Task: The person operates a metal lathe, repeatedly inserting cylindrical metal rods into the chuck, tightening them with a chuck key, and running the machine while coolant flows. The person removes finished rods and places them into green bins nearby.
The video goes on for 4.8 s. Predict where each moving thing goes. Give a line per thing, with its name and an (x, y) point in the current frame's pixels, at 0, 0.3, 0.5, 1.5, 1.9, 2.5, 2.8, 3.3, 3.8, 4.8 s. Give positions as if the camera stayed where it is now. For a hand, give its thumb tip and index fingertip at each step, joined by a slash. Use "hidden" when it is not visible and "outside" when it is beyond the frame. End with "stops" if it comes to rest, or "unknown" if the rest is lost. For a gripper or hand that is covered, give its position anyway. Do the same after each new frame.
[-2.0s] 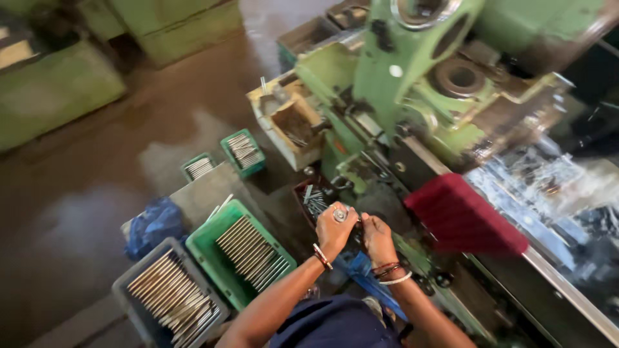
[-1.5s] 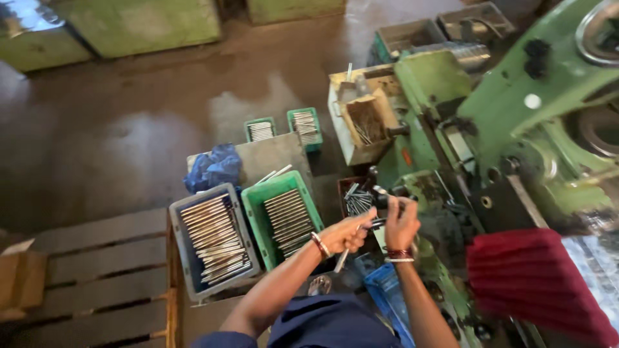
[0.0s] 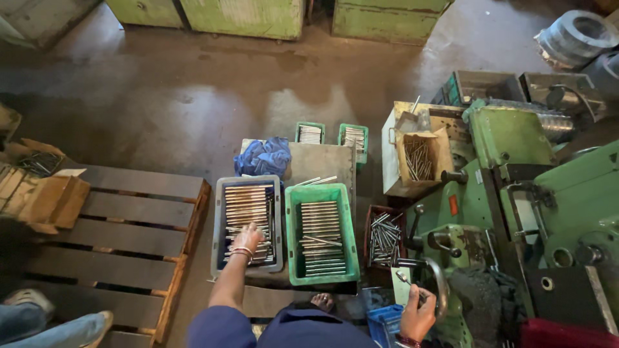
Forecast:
steel rod: hidden hidden (345, 260) (367, 261) (366, 267) (406, 214) (401, 251) (400, 253) (406, 270) (417, 297)
small metal drive dog clamp: (402, 277) (388, 256) (384, 232) (391, 246) (399, 247) (418, 204) (430, 215) (432, 232) (441, 268) (447, 263)
small tightening key: hidden hidden hidden hidden hidden (450, 244) (457, 230) (450, 247) (460, 288) outside
left hand: (261, 236)/(260, 235) (293, 210)/(297, 205) (362, 231)/(366, 226) (385, 235)/(387, 234) (391, 235)/(391, 233) (423, 213)/(417, 197) (430, 214)/(431, 213) (446, 240)/(436, 236) (460, 277)/(443, 267) (454, 265)/(444, 268)
right hand: (414, 287)/(417, 290) (402, 265)/(405, 266) (397, 242)/(399, 242) (403, 256)/(406, 255) (414, 259)/(406, 258) (463, 247)/(448, 250) (464, 230)/(457, 232) (457, 256)/(458, 253) (470, 292)/(468, 289) outside

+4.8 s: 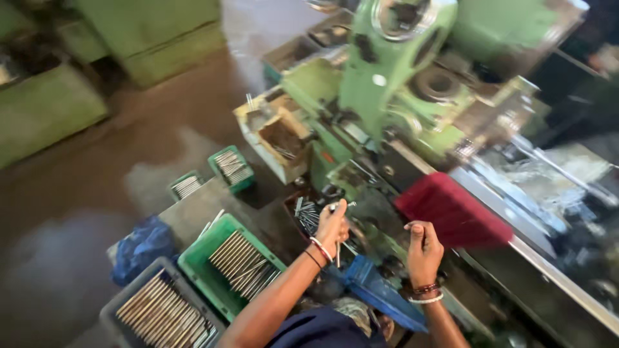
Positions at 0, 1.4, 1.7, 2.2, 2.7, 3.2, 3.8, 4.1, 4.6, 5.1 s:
steel rod: (339, 247) outside outside (602, 179) (607, 168) (615, 164) outside stops
steel rod: (546, 162) (546, 162) (549, 174) (523, 192) (525, 185) (530, 184) (534, 183) (524, 206) (573, 191) (564, 209)
small metal drive dog clamp: (339, 206) (588, 161) (593, 156) (571, 155) (577, 150) (582, 149) (592, 150) stops
small metal drive dog clamp: (518, 143) (518, 143) (523, 155) (495, 167) (495, 166) (499, 166) (499, 165) (501, 168) (590, 170) (564, 216)
left hand: (344, 203)/(341, 210) (532, 162)/(521, 161) (534, 165)/(522, 162) (515, 164)/(510, 167) (516, 159)/(512, 161) (516, 157)/(510, 158) (513, 156)/(514, 157) (513, 163)/(520, 162) (579, 178)/(585, 175) (531, 216)/(543, 205)
right hand: (417, 225)/(411, 229) outside outside outside outside outside outside outside outside outside

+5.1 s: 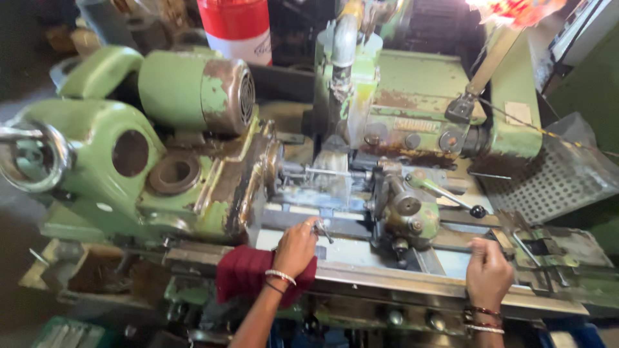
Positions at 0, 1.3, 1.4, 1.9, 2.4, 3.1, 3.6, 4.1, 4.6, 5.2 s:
right hand: (479, 243)/(474, 250) (469, 241)/(466, 251) (470, 241)/(466, 252) (468, 240)/(466, 249) (467, 238)/(465, 249) (466, 236)/(464, 243) (465, 239)/(463, 250) (463, 238)/(461, 250) (463, 240)/(461, 250) (468, 244)/(466, 252)

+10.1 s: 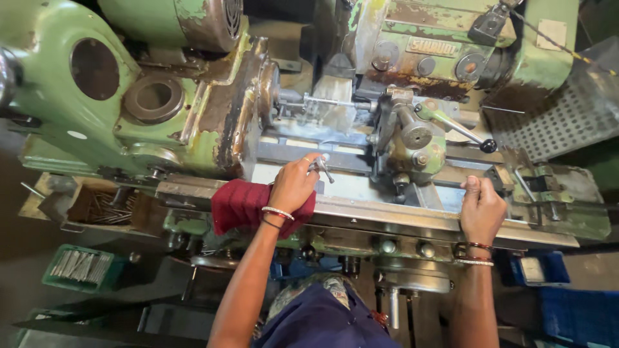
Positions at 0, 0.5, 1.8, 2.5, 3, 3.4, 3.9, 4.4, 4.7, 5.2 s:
right hand: (470, 175)/(466, 187) (471, 176)/(466, 187) (473, 174)/(469, 184) (479, 174)/(470, 183) (481, 175)/(472, 184) (485, 176)/(475, 186) (479, 177)/(471, 186) stops

